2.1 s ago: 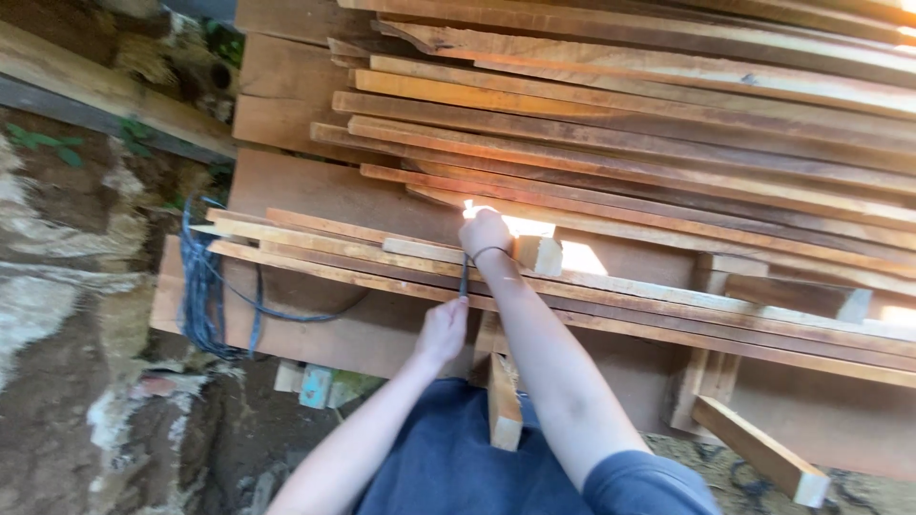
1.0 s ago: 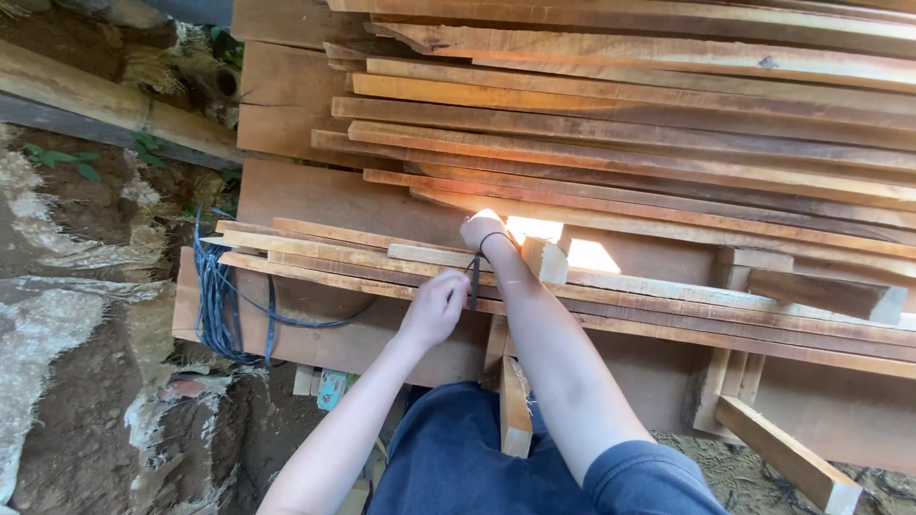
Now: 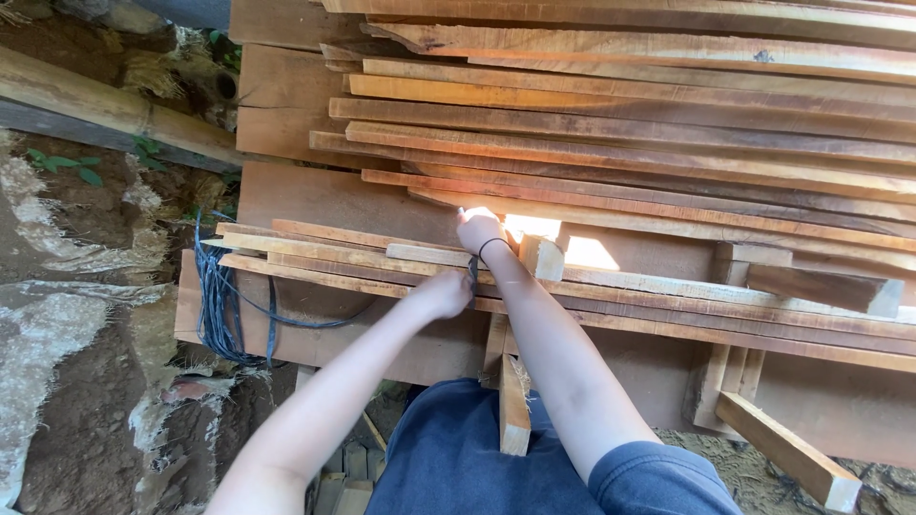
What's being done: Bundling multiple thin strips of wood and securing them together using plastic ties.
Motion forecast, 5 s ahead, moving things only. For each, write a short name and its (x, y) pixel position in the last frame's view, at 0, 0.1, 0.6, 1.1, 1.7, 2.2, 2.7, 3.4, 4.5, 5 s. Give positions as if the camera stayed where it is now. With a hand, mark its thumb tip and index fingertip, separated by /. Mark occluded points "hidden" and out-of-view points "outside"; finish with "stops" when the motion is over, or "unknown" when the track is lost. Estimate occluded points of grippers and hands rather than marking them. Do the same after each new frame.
left hand: (470, 292)/(467, 298) (470, 295)/(465, 293) (469, 292)/(471, 328) (464, 298)/(470, 325) (449, 227)/(449, 226) (460, 243)/(463, 238) (461, 247)/(463, 245) (464, 248)/(464, 247) (475, 237)/(471, 248) (469, 218)/(468, 222)
right hand: (457, 212)/(468, 223) (456, 219)/(464, 218) (461, 226)/(467, 226) (466, 209)/(466, 223) (470, 238)/(470, 237) (470, 234)/(468, 240) (475, 234)/(474, 242) (484, 249)/(476, 246) (479, 254)/(472, 250) (487, 270)/(479, 268)

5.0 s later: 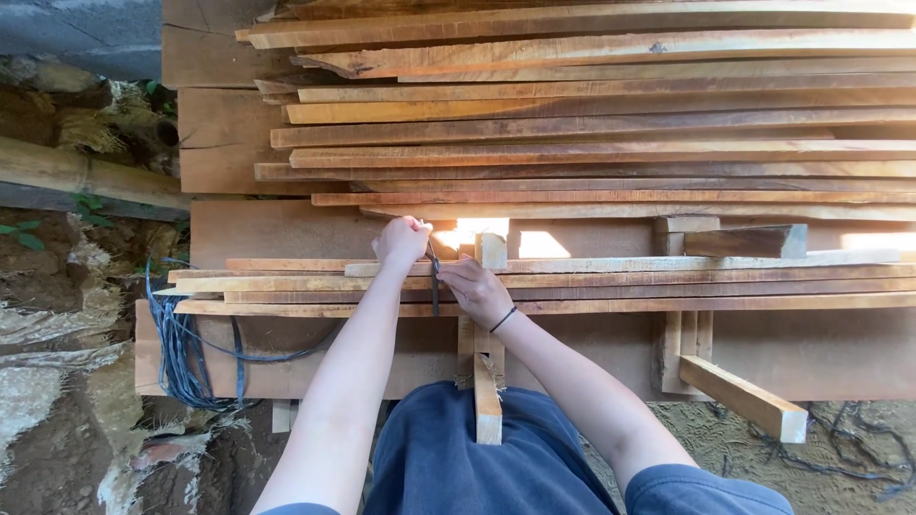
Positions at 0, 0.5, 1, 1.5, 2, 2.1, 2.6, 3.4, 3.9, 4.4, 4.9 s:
dark plastic tie: (434, 267) (427, 284) (411, 309) stops
dark plastic tie: hidden hidden hidden (195, 316) (201, 323) (196, 318) (150, 333) (291, 333) (546, 331) (557, 383) (556, 374)
left hand: (426, 232)/(425, 237) (351, 241)/(353, 241) (205, 356)/(206, 355) (204, 382)/(203, 377) (195, 379)/(192, 380) (196, 381)/(190, 384) (171, 360)/(188, 352) (341, 358)/(372, 345) (560, 413)/(584, 392) (556, 329)/(557, 325) (584, 263)/(555, 271)
right hand: (447, 277)/(438, 277) (437, 266)/(420, 258) (237, 350)/(234, 344) (253, 352)/(266, 347) (197, 355)/(220, 348) (204, 344)/(219, 340) (196, 332)/(188, 331) (369, 341)/(369, 364) (566, 333)/(556, 330) (592, 346)/(589, 346) (587, 321)/(588, 308)

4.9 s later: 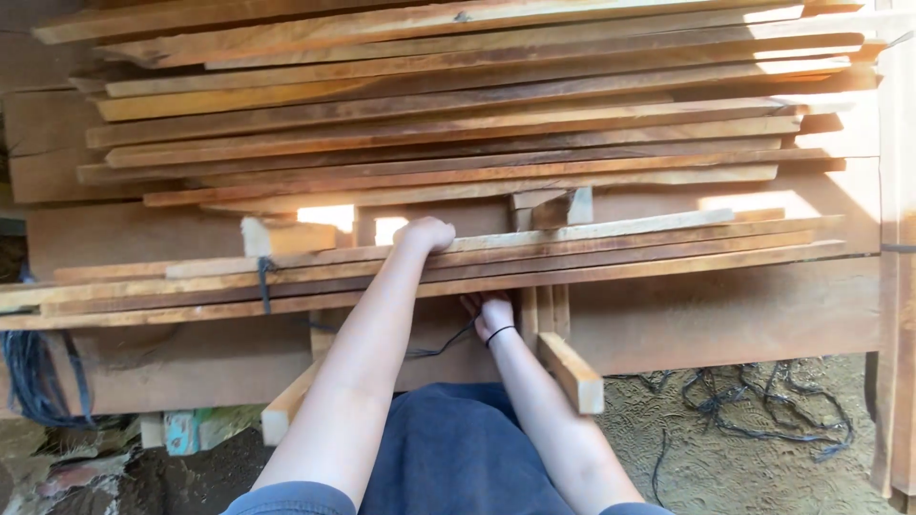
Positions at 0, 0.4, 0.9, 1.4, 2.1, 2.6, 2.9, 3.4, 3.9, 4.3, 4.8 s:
dark plastic tie: (451, 340) (434, 346) (426, 336) (463, 188) (468, 254) (487, 257) (487, 247) (477, 202) (474, 213) (471, 212) (463, 214)
left hand: (452, 226)/(434, 238) (481, 231)/(463, 241) (465, 242)/(459, 247) (476, 201)/(463, 164) (465, 214)/(429, 172) (465, 212)/(468, 195) (486, 217)/(488, 206) (466, 203)/(469, 193) (458, 176)/(452, 160) (474, 214)/(476, 221) (473, 228)/(473, 226)
right hand: (483, 288)/(487, 276) (456, 299)/(459, 293) (466, 294)/(463, 289) (468, 306)/(466, 309) (497, 253)/(492, 234) (488, 169)/(488, 157) (478, 162)/(479, 156) (481, 226)/(482, 216) (473, 229)/(469, 228) (477, 227)/(474, 230) (471, 229)/(477, 220)

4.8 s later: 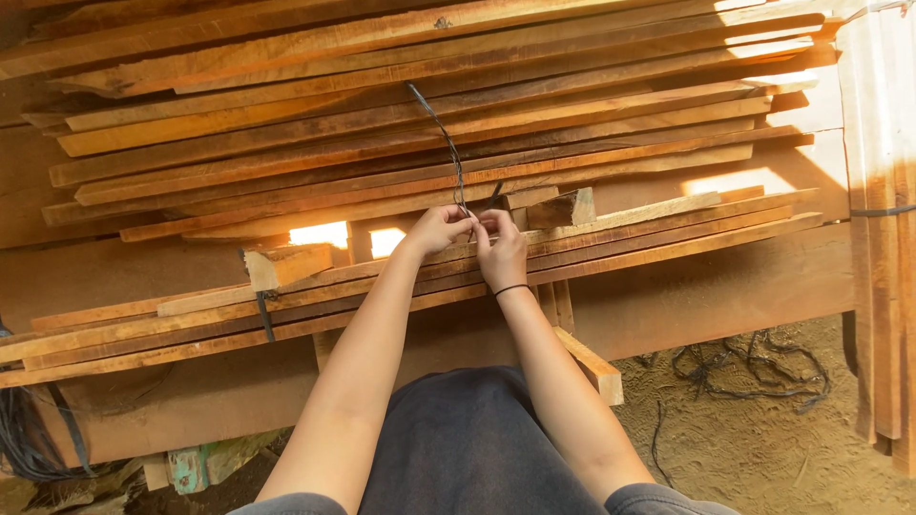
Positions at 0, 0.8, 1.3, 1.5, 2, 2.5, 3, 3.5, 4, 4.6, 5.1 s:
dark plastic tie: (465, 212) (469, 215) (469, 250) (466, 236) (467, 223) (481, 229) (480, 226) (483, 232) (476, 236) (476, 251) (479, 260)
left hand: (475, 225)/(474, 222) (476, 208)/(476, 217) (464, 208)/(466, 220) (459, 203)/(463, 211) (469, 202)/(477, 205) (469, 237)/(472, 232) (474, 238)/(474, 235) (476, 237)/(476, 234) (470, 230)/(471, 231) (469, 224)/(465, 224) (425, 222)/(417, 237)
right hand: (474, 226)/(480, 217) (486, 223)/(476, 222) (472, 271)/(471, 281) (480, 237)/(467, 245) (469, 234)/(471, 230) (481, 227)/(478, 230) (483, 238)/(473, 229) (483, 242)/(482, 241) (479, 230)/(473, 224) (482, 266)/(475, 264) (450, 196)/(456, 204)

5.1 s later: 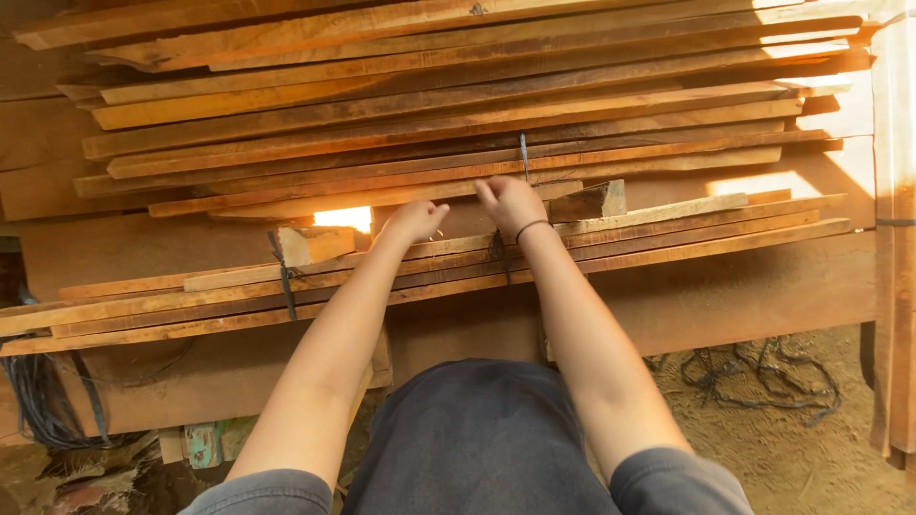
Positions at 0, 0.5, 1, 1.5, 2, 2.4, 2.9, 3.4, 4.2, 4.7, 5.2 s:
bundle of thin wood strips: (441, 267) (438, 275) (432, 304) (426, 302) (418, 299) (424, 259) (423, 269) (417, 265) (423, 271) (439, 307) (431, 304)
dark plastic tie: (286, 282) (286, 312) (291, 371) (289, 350) (275, 346) (266, 301) (293, 296) (286, 290) (286, 309) (296, 349) (288, 332)
dark plastic tie: (502, 250) (507, 276) (572, 261) (519, 293) (512, 305) (519, 283) (509, 276) (501, 270) (506, 286) (510, 294) (515, 303)
left hand: (449, 210)/(438, 226) (437, 242)/(428, 244) (453, 280)/(449, 291) (413, 323)/(432, 341) (383, 294)/(416, 286) (366, 269)/(395, 255) (394, 261)/(413, 273) (389, 261)/(407, 267) (393, 285)/(411, 292) (414, 317)/(420, 315) (413, 312)/(421, 311)
right hand: (478, 185)/(482, 194) (483, 230)/(506, 244) (499, 266)/(512, 277) (460, 258)/(484, 263) (418, 288)/(462, 278) (454, 287)/(456, 222) (461, 299)/(455, 235) (432, 225)/(460, 243) (445, 237)/(471, 242) (465, 285)/(486, 280) (435, 288)/(469, 279)

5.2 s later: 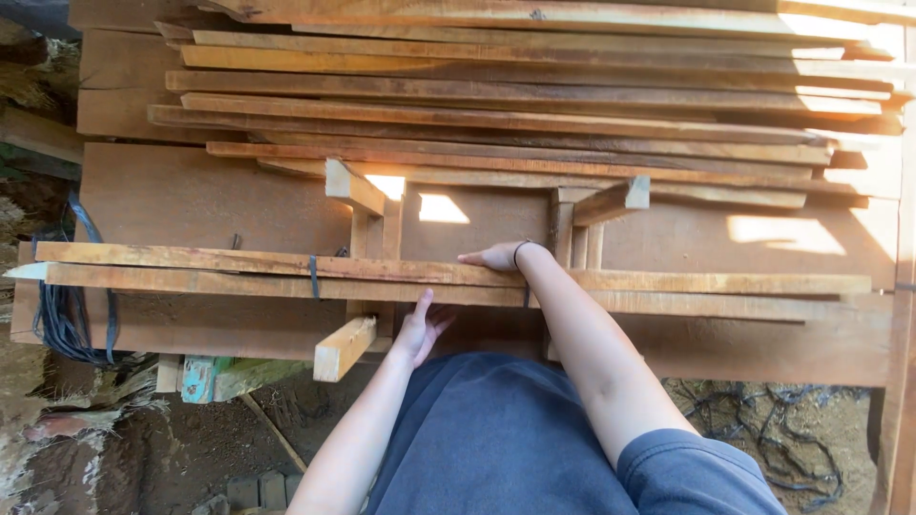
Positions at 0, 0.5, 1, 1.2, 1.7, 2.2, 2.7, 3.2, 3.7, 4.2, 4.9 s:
bundle of thin wood strips: (447, 283) (441, 271) (453, 252) (447, 250) (444, 256) (453, 252) (457, 256) (458, 249) (447, 260) (470, 248) (633, 269)
dark plastic tie: (313, 276) (306, 261) (305, 227) (301, 224) (314, 230) (320, 237) (320, 237) (320, 237) (311, 253) (330, 216) (521, 173)
dark plastic tie: (527, 295) (525, 288) hidden hidden hidden (510, 233) (511, 247) (511, 247) (512, 261) (563, 255) (759, 328)
left hand: (429, 287)/(434, 292) (411, 264)/(442, 268) (441, 253)/(449, 251) (441, 250)/(444, 244) (444, 245)/(445, 251) (473, 262)/(463, 291) (470, 231)/(460, 229) (387, 277)/(411, 273) (374, 270)/(403, 255) (376, 282)/(404, 263) (482, 291)/(500, 270)
right hand: (455, 263)/(486, 266) (447, 255)/(484, 263) (479, 292)/(495, 224) (474, 289)/(491, 220) (478, 284)/(477, 225) (516, 236)/(521, 223) (515, 237)/(521, 230) (504, 218)/(526, 241) (488, 219)/(519, 242) (543, 215)/(567, 241) (815, 355)/(785, 333)

